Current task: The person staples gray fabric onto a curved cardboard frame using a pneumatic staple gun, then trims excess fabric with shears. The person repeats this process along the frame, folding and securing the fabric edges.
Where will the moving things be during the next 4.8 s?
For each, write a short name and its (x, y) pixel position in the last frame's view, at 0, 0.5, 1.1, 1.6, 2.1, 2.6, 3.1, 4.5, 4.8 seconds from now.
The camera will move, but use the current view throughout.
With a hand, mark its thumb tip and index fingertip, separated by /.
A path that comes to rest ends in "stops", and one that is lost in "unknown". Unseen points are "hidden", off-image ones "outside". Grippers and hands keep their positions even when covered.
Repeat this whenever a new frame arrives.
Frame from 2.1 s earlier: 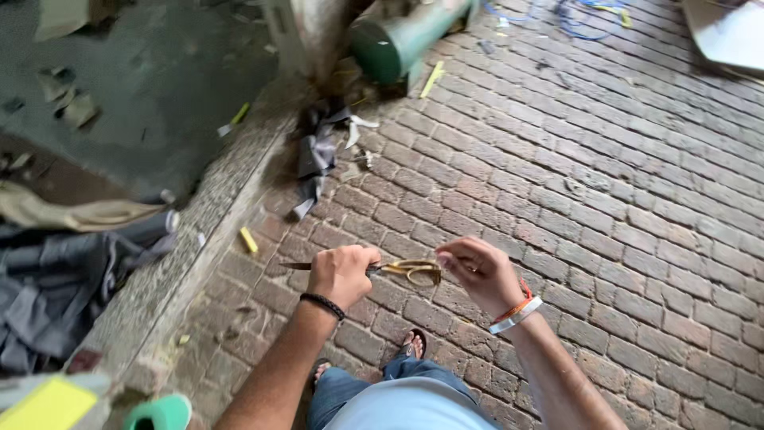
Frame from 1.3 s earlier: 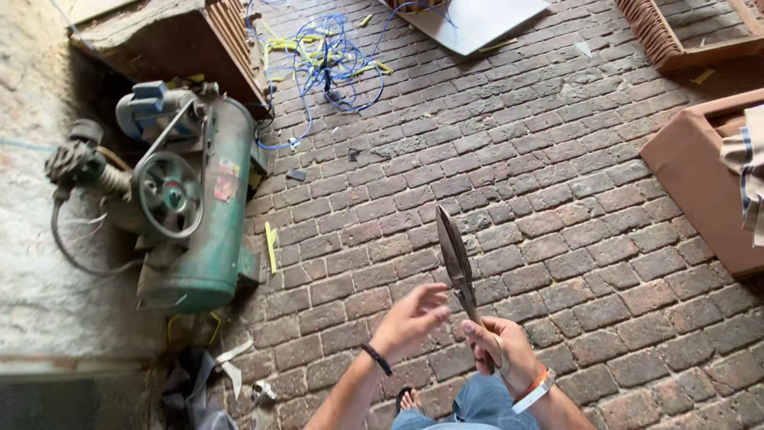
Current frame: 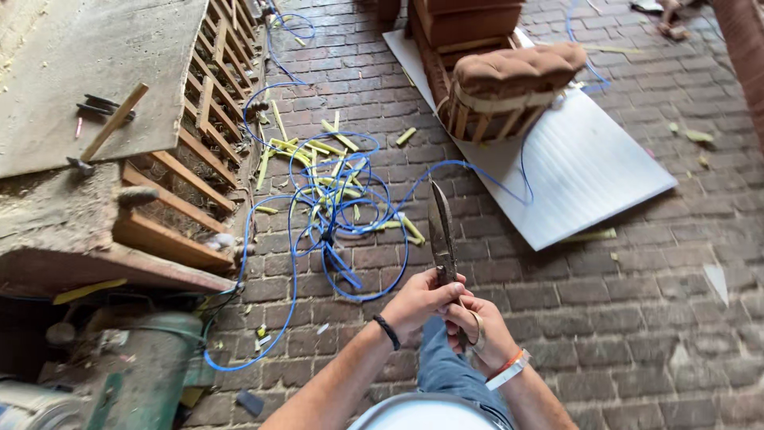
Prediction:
large brass-handled shears: (445, 263) (380, 33) outside outside outside outside outside outside outside
left hand: (457, 285)/(463, 283) (390, 32)/(394, 41) outside outside outside outside outside outside outside
right hand: (447, 305)/(443, 315) (387, 57)/(388, 68) outside outside outside outside outside outside outside

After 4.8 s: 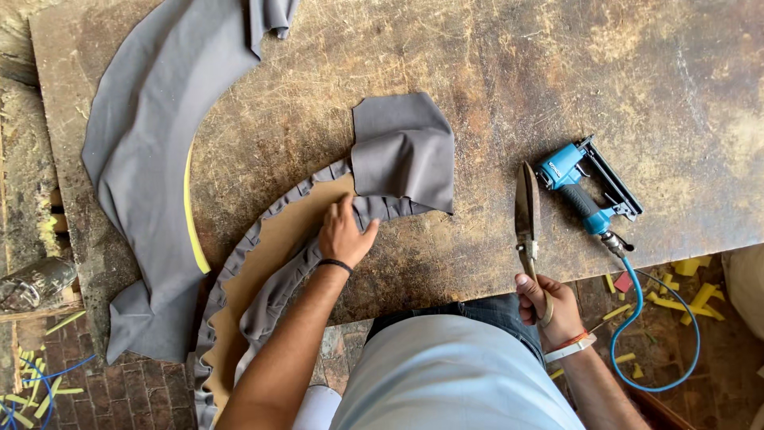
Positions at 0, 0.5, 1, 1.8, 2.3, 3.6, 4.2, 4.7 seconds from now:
large brass-handled shears: (526, 244) (480, 278) (434, 234) (442, 206) (449, 193) (507, 241) (478, 196) (460, 184)
curved cardboard frame with gray fabric: (275, 239) (289, 240) (285, 238) (276, 251) (269, 260) (275, 245) (264, 246) (258, 245)
left hand: (374, 219)/(344, 190) (431, 162)/(401, 146) (408, 192)/(385, 178) (408, 228)/(388, 214) (388, 250)/(367, 233) (439, 152)/(435, 149) (439, 150)/(440, 143) (441, 153)/(442, 146)
right hand: (521, 277)/(521, 293) (499, 316)/(487, 322) (425, 267)/(428, 285) (430, 246)/(433, 263) (443, 225)/(452, 242) (511, 280)/(519, 282) (481, 234)/(513, 223) (472, 222)/(499, 213)

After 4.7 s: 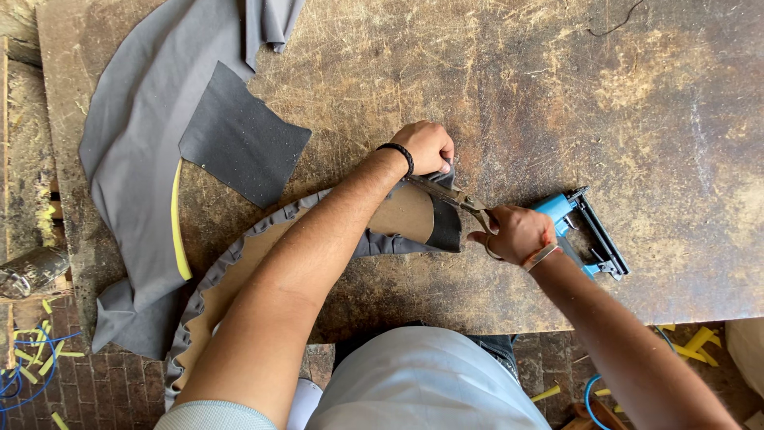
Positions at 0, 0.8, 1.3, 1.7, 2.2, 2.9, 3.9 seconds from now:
large brass-handled shears: (463, 202) (475, 231) (460, 354) (409, 335) (406, 320) (457, 250) (433, 190)
curved cardboard frame with gray fabric: (260, 245) (258, 270) (290, 257) (328, 241) (320, 241) (298, 247) (246, 251)
small triangular gray fabric scrap: hidden (409, 129) (330, 171) stops
left hand: (446, 170)/(448, 163) (395, 142)/(397, 137) (462, 268)/(460, 259) (471, 277)/(476, 272) (466, 301)/(467, 301) (485, 289)/(486, 289) (511, 251)/(506, 240)
right hand: (470, 242)/(499, 235) (469, 271)/(491, 276) (436, 394)/(456, 404) (382, 356)/(387, 364) (387, 326)/(383, 340) (440, 315)/(440, 323) (457, 233)/(457, 219)

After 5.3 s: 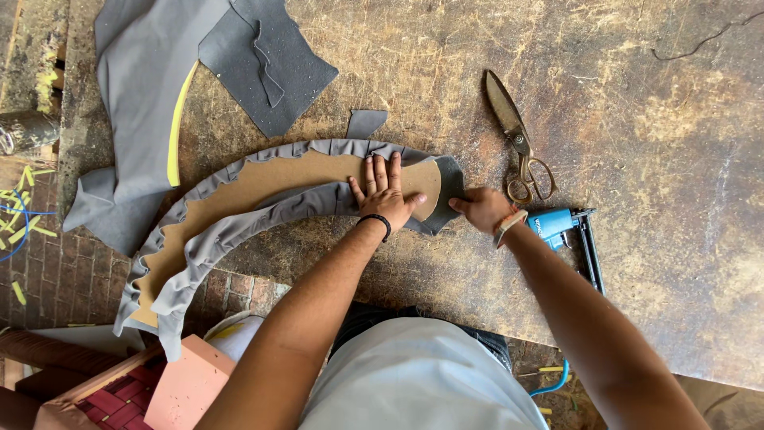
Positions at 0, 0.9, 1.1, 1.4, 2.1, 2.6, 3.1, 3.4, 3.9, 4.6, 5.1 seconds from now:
blue pneumatic staple gun: (566, 239) (566, 239) (554, 243) (561, 243) (452, 208) (527, 243) (458, 203) (416, 183) (426, 195) (416, 249) (419, 281)
left hand: (425, 195)/(394, 153) (431, 193)/(396, 155) (424, 192)/(405, 161) (418, 198)/(404, 198) (403, 193)/(396, 193) (416, 233)/(390, 219) (403, 233)/(406, 229) (408, 221)/(403, 218) (398, 218)/(394, 210) (399, 212)/(389, 206) (395, 229)/(389, 223)
right hand: (449, 200)/(462, 213) (428, 186)/(418, 188) (528, 244)/(544, 235) (533, 277)/(573, 248) (460, 227)/(474, 228) (512, 261)/(537, 231) (449, 227)/(461, 221) (415, 205)/(426, 196) (420, 214)/(439, 223) (404, 262)/(424, 269) (402, 290)/(416, 300)

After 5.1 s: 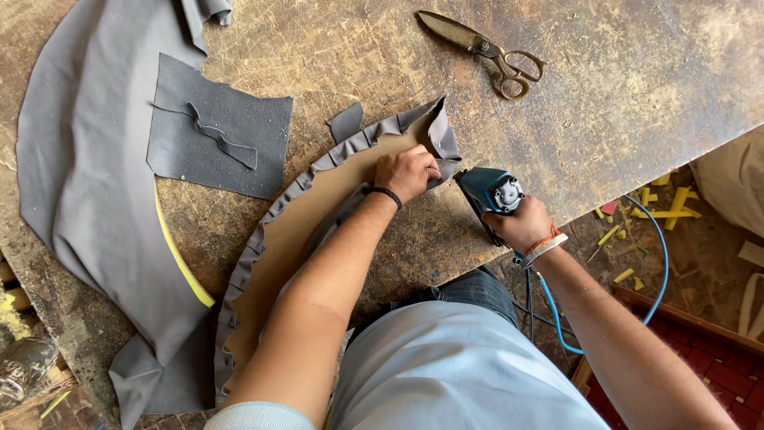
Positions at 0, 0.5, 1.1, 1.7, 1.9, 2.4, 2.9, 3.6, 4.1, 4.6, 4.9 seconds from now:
curved cardboard frame with gray fabric: (298, 221) (298, 221) (298, 221) (298, 221) (298, 221) (298, 221) (298, 221) (298, 221) (270, 235) (273, 256) (262, 262)
blue pneumatic staple gun: (495, 198) (462, 185) (540, 161) (509, 135) (484, 138) (483, 142) (479, 122) (448, 138) (553, 98) (564, 95) (564, 95)
left hand: (442, 173)/(432, 173) (440, 164)/(424, 159) (467, 176)/(444, 158) (436, 147)/(417, 137) (432, 147)/(417, 136) (432, 149)/(431, 119) (414, 157)/(419, 155) (401, 152)/(404, 157) (414, 121)/(402, 116) (450, 160)/(440, 157) (419, 158)/(416, 168)
right hand: (488, 216)/(504, 217) (466, 211)/(482, 212) (516, 193)/(534, 194) (495, 176)/(497, 165) (482, 178)/(490, 166) (493, 180)/(501, 169) (488, 161)/(498, 149) (479, 162)/(486, 152) (533, 155)/(535, 108) (442, 146)/(444, 133) (443, 143)/(454, 144)

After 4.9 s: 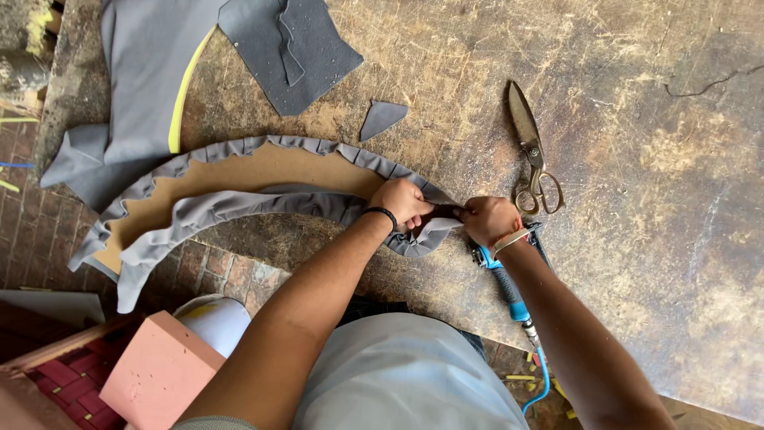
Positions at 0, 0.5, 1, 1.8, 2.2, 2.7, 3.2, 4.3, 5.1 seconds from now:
curved cardboard frame with gray fabric: (251, 179) (238, 176) (250, 180) (252, 190) (242, 183) (253, 187) (266, 187) (253, 188) (261, 187)
blue pneumatic staple gun: (507, 272) (507, 272) (507, 272) (470, 278) (428, 263) (430, 283) (418, 269) (391, 277) (388, 282)
left hand: (430, 209)/(422, 214) (437, 195)/(422, 211) (443, 211)/(414, 213) (439, 220)/(415, 232) (436, 217)/(414, 228) (441, 227)/(444, 203) (432, 231)/(438, 236) (430, 223)/(443, 224) (424, 225)/(429, 232)
right hand: (457, 214)/(466, 223) (432, 224)/(427, 228) (419, 252)/(428, 221) (472, 280)/(486, 277) (447, 274)/(457, 270) (437, 285)/(442, 284) (430, 285)/(434, 291) (419, 285)/(422, 291) (415, 287)/(418, 283)

